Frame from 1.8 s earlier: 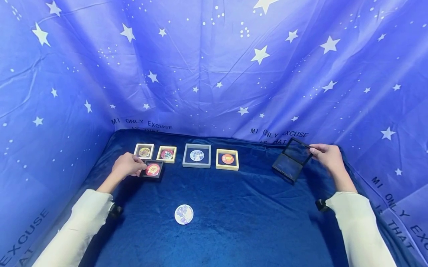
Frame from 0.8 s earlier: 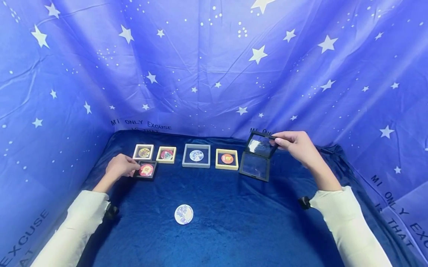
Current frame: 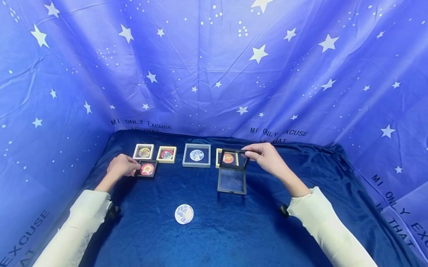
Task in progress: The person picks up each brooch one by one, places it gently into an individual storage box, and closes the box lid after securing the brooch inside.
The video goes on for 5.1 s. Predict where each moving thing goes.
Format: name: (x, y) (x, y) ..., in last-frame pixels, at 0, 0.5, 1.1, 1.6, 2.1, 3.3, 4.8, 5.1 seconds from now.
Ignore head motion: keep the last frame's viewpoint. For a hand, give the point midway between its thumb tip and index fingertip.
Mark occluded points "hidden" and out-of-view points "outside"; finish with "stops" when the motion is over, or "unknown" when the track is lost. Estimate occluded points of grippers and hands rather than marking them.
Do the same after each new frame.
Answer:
larger black hinged display box: (232, 175) (227, 180) stops
left hand: (144, 170) (143, 170) (143, 170) (142, 170) (142, 168) (187, 189) (190, 216) (190, 215)
right hand: (250, 153) (242, 160) stops

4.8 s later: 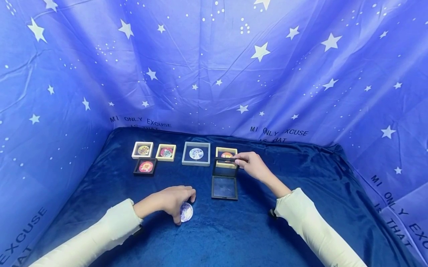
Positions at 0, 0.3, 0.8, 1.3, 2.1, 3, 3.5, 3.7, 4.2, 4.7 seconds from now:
round purple and white brooch: (185, 212) (186, 211) (186, 211) (188, 207) (194, 195) (198, 185) (210, 180) (215, 180) (219, 180) (221, 181)
left hand: (190, 215) (189, 214) (190, 214) (191, 211) (201, 199) (205, 189) (217, 182) (222, 182) (226, 181) (227, 182)

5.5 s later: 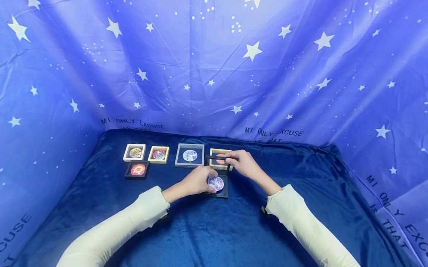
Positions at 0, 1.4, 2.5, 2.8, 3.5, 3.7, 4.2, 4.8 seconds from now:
left hand: (222, 184) (222, 185) (212, 155) (211, 160) (213, 162) stops

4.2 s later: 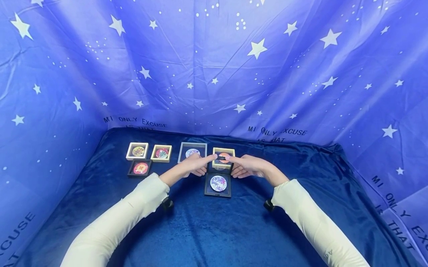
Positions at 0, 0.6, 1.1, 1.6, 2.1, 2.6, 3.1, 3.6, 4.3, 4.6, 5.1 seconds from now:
left hand: (217, 162) (216, 164) (217, 169) (217, 172) (217, 176) (217, 182) (217, 185) (217, 187) stops
right hand: (234, 165) (234, 167) (233, 170) (233, 174) (233, 177) (233, 179) (233, 182) (233, 185) (232, 186) stops

